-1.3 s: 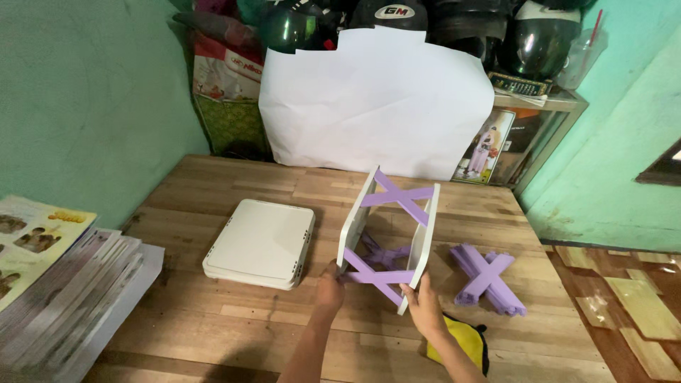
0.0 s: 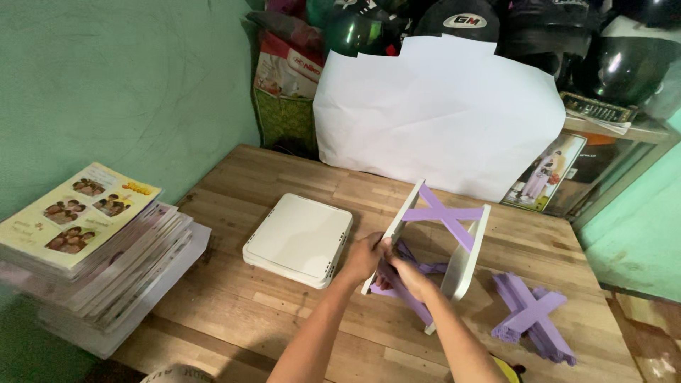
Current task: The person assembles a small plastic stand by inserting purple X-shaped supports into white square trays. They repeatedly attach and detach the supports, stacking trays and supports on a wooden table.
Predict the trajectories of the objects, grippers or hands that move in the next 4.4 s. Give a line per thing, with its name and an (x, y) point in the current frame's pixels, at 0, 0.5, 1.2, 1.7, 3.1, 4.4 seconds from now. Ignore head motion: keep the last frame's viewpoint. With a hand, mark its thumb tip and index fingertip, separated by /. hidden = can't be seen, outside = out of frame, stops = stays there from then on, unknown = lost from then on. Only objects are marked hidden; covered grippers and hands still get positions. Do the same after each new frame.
white tray stand with purple X supports: (428, 255) (429, 254) (429, 254) (432, 272) (430, 267) (448, 249)
left hand: (389, 238)/(388, 236) (390, 239)/(389, 238) (389, 239)/(386, 236) (381, 248)/(381, 239) (389, 235)/(386, 229) (380, 249)/(382, 236)
right hand: (390, 248)/(379, 275) (384, 254)/(382, 274) (392, 252)/(384, 255) (418, 237)/(420, 235) (391, 232)/(415, 218) (435, 233)/(450, 222)

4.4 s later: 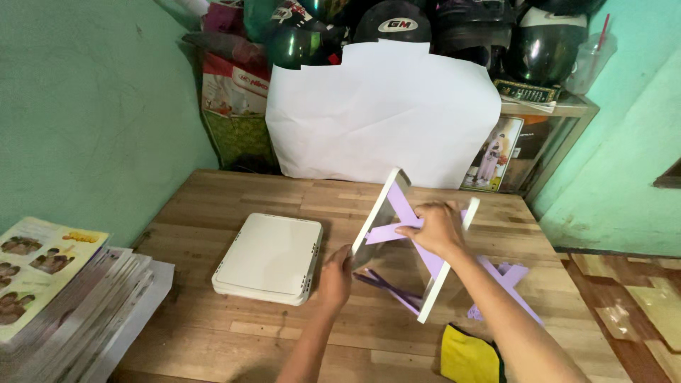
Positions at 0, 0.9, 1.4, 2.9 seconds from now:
white tray stand with purple X supports: (413, 247) (409, 248) (410, 258) (398, 252)
left hand: (349, 258)/(349, 245) (353, 280)/(352, 274) (358, 247)/(359, 243) (339, 254)/(333, 246)
right hand: (398, 234)/(411, 221) (378, 290)/(390, 279) (372, 243)/(372, 266) (369, 254)/(371, 288)

